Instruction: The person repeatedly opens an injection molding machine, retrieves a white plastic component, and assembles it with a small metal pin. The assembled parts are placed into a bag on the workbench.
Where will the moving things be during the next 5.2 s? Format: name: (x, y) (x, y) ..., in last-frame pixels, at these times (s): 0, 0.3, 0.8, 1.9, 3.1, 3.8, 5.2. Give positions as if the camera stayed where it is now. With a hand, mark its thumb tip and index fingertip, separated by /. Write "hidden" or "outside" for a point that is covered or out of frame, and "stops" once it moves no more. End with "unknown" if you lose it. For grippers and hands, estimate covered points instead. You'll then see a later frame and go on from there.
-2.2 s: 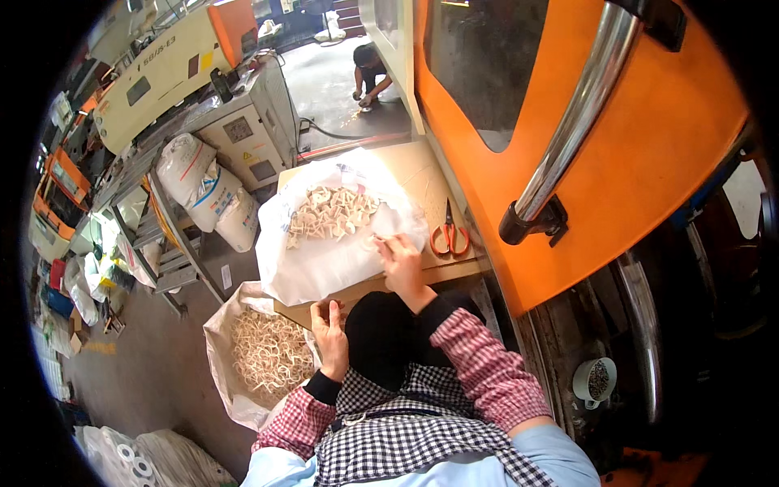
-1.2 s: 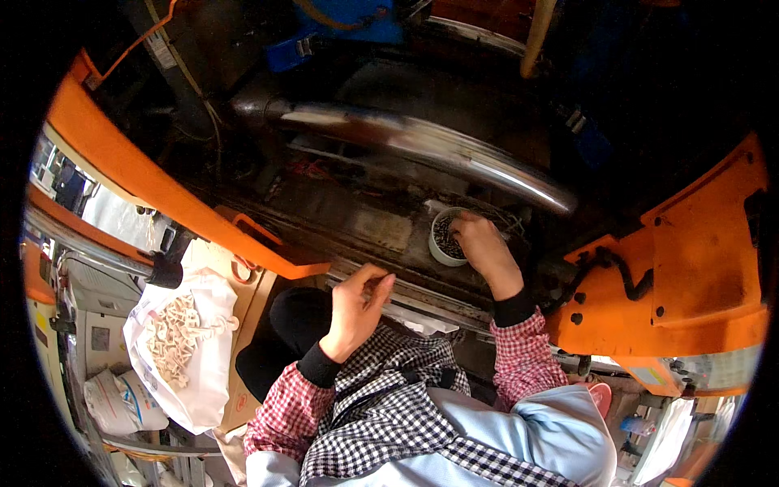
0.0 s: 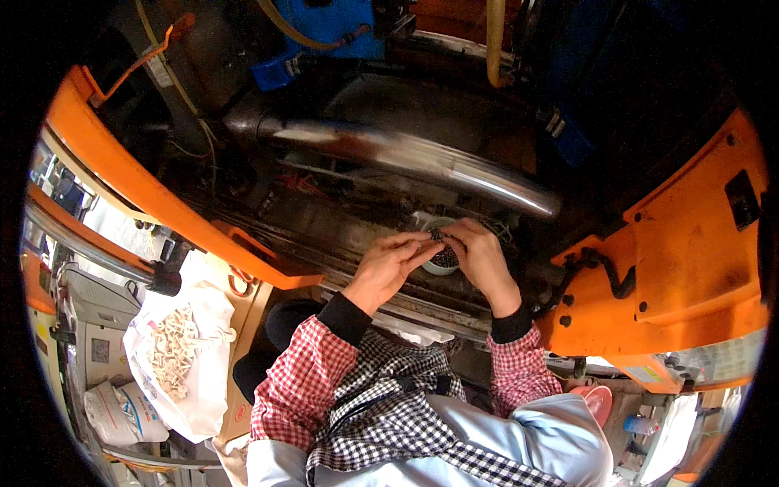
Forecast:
small metal pins: (432, 241) (407, 256) (385, 250) hidden hidden hidden hidden
left hand: (416, 240)/(428, 236) (406, 236)/(417, 236) (386, 230)/(405, 225) (352, 249)/(371, 245) (322, 204)/(335, 216) (339, 255)/(353, 242) (321, 236)/(352, 241)
right hand: (449, 241)/(446, 231) (423, 248)/(425, 239) (419, 164)/(419, 161) (405, 12)/(415, 6) (334, 208)/(328, 196) outside (341, 129)/(340, 117)

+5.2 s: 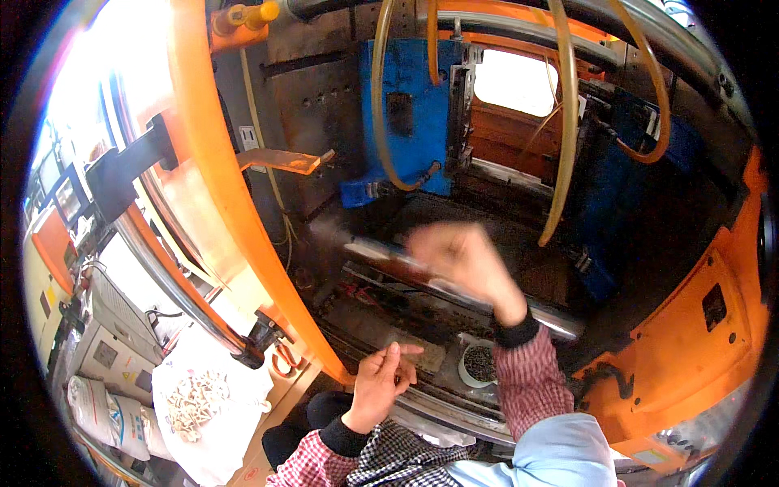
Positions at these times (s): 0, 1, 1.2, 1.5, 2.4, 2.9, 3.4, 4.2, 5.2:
left hand: (398, 344)/(421, 352) (404, 370)/(420, 369) (407, 369)/(422, 367) (402, 369)/(418, 367) (387, 349)/(412, 360) (266, 370)/(210, 350) (250, 329)/(216, 314) (254, 328)/(219, 311) (254, 326)/(226, 310)
right hand: (431, 260)/(430, 248) (487, 102)/(491, 102) (483, 102)/(487, 103) (477, 109)/(481, 102) (408, 360)/(406, 349) (496, 133)/(497, 129) (489, 82)/(492, 82) (490, 101)/(483, 84) (482, 141)/(480, 125)

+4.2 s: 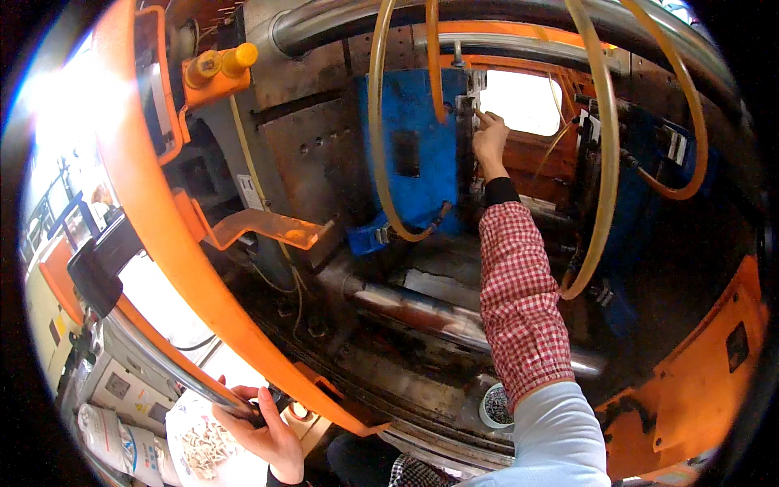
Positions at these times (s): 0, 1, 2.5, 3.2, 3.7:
orange sliding machine door: (170, 268) (198, 268) (246, 322) (318, 359) (239, 393)
left hand: (257, 392)/(221, 377) (258, 390)/(228, 375) outside/(566, 466) outside/(613, 458) outside/(375, 486)
right hand: (485, 130)/(477, 113) (480, 173)/(476, 157) outside outside (294, 458)/(291, 450)

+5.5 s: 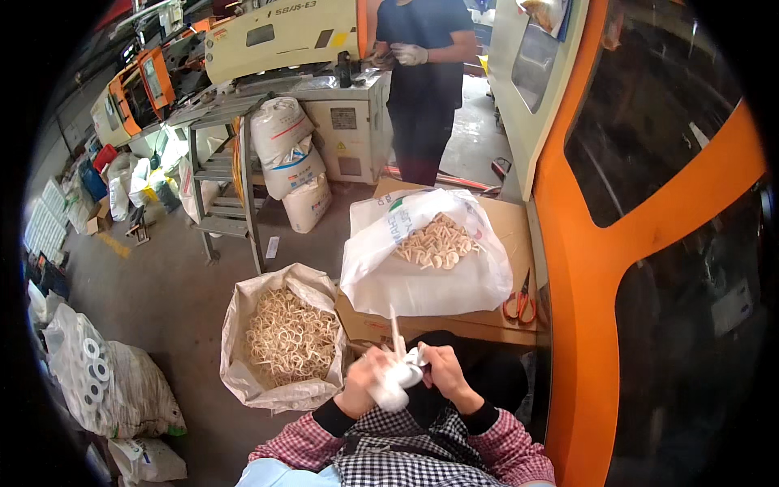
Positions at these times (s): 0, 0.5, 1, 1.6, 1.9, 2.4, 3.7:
white plastic sprue with round hook parts: (396, 368) (371, 325) (387, 336) (380, 331) (383, 317) (376, 310) (379, 346)
left hand: (395, 367)/(396, 358) (384, 345)/(386, 337) (392, 358)/(403, 359) (384, 348)/(391, 353) (373, 337)/(378, 333) (380, 315)/(386, 322) (379, 341)/(403, 348)
right hand: (421, 343)/(415, 360) (396, 334)/(388, 327) (410, 365)/(404, 352) (409, 363)/(406, 369) (408, 295)/(411, 311) (403, 337)/(399, 334) (393, 334)/(395, 314)

